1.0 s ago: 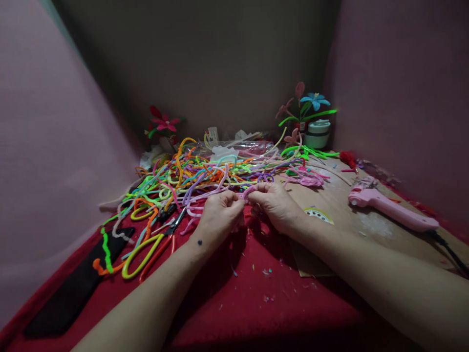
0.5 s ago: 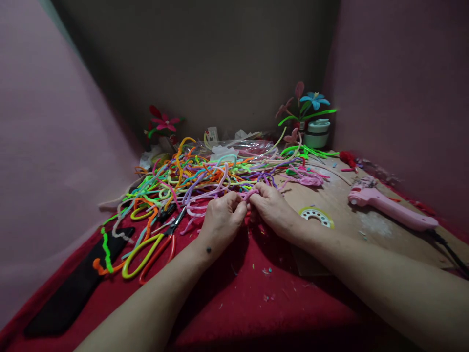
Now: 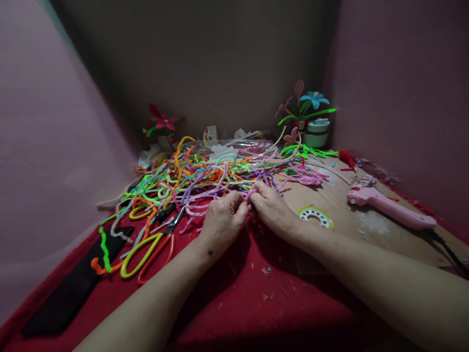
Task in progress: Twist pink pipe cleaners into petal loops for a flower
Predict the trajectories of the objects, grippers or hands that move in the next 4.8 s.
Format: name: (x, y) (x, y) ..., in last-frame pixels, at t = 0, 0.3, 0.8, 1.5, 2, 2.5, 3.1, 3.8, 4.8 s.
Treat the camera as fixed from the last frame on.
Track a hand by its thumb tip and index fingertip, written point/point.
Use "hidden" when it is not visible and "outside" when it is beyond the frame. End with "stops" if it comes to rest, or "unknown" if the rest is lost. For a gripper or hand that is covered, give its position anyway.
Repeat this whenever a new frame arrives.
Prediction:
small pink pipe cleaner petal: (248, 196) (249, 197) (246, 192) (246, 191) (246, 195) (245, 194) (245, 193) (247, 182) hidden
left hand: (245, 203)/(244, 213) (247, 206)/(247, 215) (245, 199)/(242, 208) (246, 199)/(244, 209) (245, 202)/(247, 210) (247, 198)/(245, 207) (248, 199)/(245, 207) (244, 193)/(241, 203) (285, 154)/(281, 159)
right hand: (253, 197)/(250, 198) (255, 197)/(252, 200) (253, 198)/(250, 195) (245, 195)/(246, 200) (248, 199)/(249, 199) (247, 190)/(246, 196) (243, 193)/(242, 200) (247, 185)/(244, 190) (237, 229)/(236, 237)

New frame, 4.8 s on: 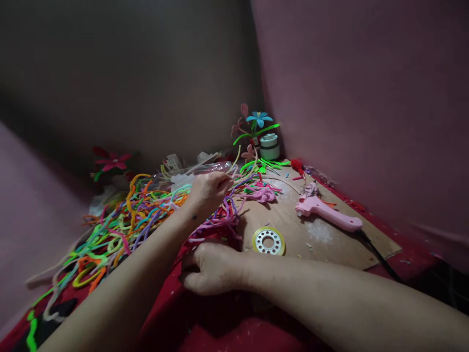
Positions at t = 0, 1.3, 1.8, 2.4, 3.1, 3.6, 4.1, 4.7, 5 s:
long pink pipe cleaner: hidden (172, 216) (185, 229) (206, 235) (220, 229) (217, 213) (217, 205) (221, 168) (216, 177)
left hand: (233, 183)/(233, 186) (176, 236)/(181, 239) (168, 235)/(167, 246) (205, 253)/(193, 267) (212, 265)/(210, 276) (191, 248)/(192, 260) (183, 238)/(182, 251) (180, 233)/(185, 241) (188, 238)/(192, 240)
right hand: (188, 280)/(190, 288) (180, 276)/(192, 291) (191, 238)/(193, 233) (216, 194)/(210, 198) (235, 169)/(236, 171) (260, 144)/(255, 148) (268, 139)/(261, 140) (176, 218)/(172, 215) (189, 206)/(185, 215)

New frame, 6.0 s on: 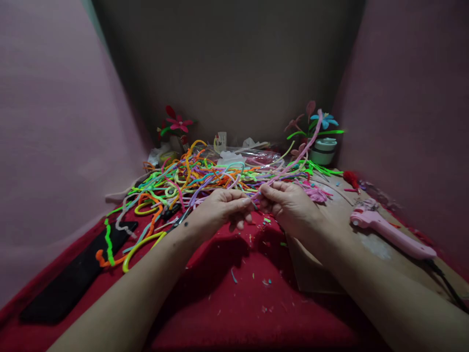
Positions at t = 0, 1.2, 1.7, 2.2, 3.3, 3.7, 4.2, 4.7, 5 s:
long pink pipe cleaner: (300, 156) (287, 161) (281, 168) (285, 179) (286, 184) (286, 185) (284, 185) (276, 172) (257, 168)
scissors with red and yellow handles: (161, 236) hidden (174, 235) (213, 230) (224, 228) (226, 228) (212, 219) (154, 255) (147, 254)
right hand: (259, 187)/(263, 195) (266, 187)/(263, 189) (260, 191)/(261, 195) (258, 195)/(261, 194) (256, 201)/(259, 196) (256, 201)/(261, 195) (256, 202)/(257, 198) (253, 201)/(254, 200) (252, 200)/(252, 202)

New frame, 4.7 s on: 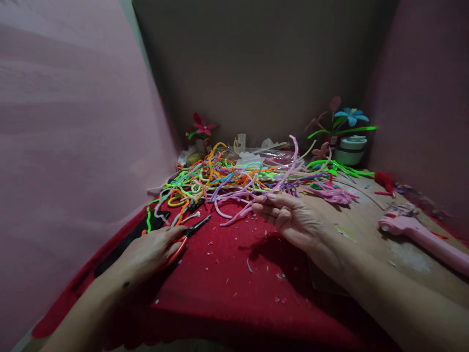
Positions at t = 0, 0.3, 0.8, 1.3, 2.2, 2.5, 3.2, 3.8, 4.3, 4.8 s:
long pink pipe cleaner: (291, 169) (273, 165) (299, 161) (288, 188) (262, 189) (257, 190) (256, 192) (259, 199) (281, 206) (255, 240)
scissors with red and yellow handles: (183, 238) (182, 233) (181, 226) stops
left hand: (184, 239)/(188, 231) (209, 217)/(211, 210) (273, 209)/(264, 222) (265, 218)/(257, 227) (214, 179)/(212, 179) (214, 182)/(211, 177) (217, 183)/(217, 177) (210, 179)/(204, 174) (232, 213)/(229, 224) (234, 182)/(241, 181)
right hand: (268, 197)/(269, 196) (267, 195)/(267, 197) (270, 195)/(274, 194) (297, 175)/(306, 173) (302, 175)/(308, 174) (297, 177)/(303, 174) (298, 175)/(302, 176) unknown

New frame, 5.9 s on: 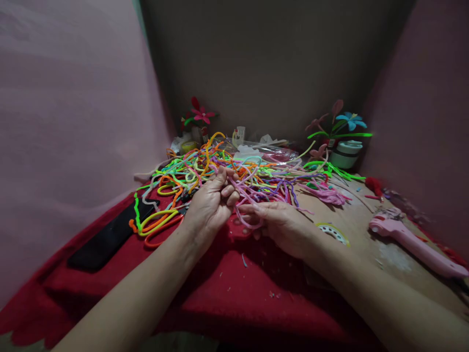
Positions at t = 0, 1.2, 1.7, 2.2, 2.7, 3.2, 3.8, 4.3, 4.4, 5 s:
long pink pipe cleaner: (245, 207) (264, 167) (256, 171) (255, 173) (256, 173) (252, 174) (254, 176) (257, 178) (254, 179) (254, 181)
left hand: (227, 167)/(231, 173) (273, 184)/(273, 190) (266, 175)/(265, 175) (265, 181)/(264, 178) (269, 188)/(270, 190) (266, 188)/(263, 194) (266, 185)/(261, 190) (266, 189)/(262, 195) stops
right hand: (253, 207)/(243, 212) (268, 193)/(266, 204) (268, 192)/(265, 192) (263, 195)/(261, 195) (263, 194)/(263, 202) (260, 203)/(262, 208) (258, 202)/(258, 204) (257, 201)/(260, 208) (255, 204)/(262, 210) (259, 201)/(261, 208)

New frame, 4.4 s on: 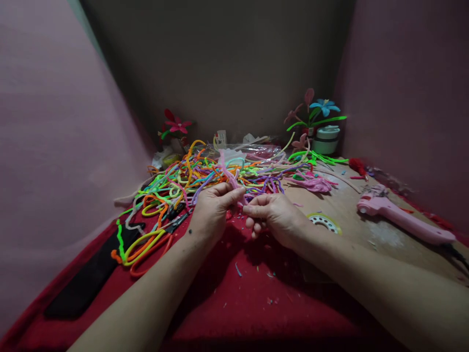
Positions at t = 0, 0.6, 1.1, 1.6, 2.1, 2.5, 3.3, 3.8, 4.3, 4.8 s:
long pink pipe cleaner: (234, 184) (235, 186) (238, 187) (245, 182) (238, 186) (235, 206) (232, 207) (238, 185) (245, 188) (248, 192)
left hand: (246, 190)/(244, 195) (246, 192)/(245, 196) (246, 190)/(245, 196) (246, 195)/(250, 195) (246, 201)/(249, 203) (248, 208)/(242, 213) (248, 200)/(248, 201) (245, 192)/(240, 202) (245, 197)/(244, 198) (244, 197)/(241, 203)
right hand: (240, 209)/(249, 215) (243, 206)/(246, 212) (247, 204)/(252, 211) (250, 203)/(253, 208) (251, 208)/(256, 211) (253, 206)/(251, 216) (251, 199)/(248, 206) (247, 197)/(247, 205) (246, 196)/(251, 207) (252, 198)/(246, 205)

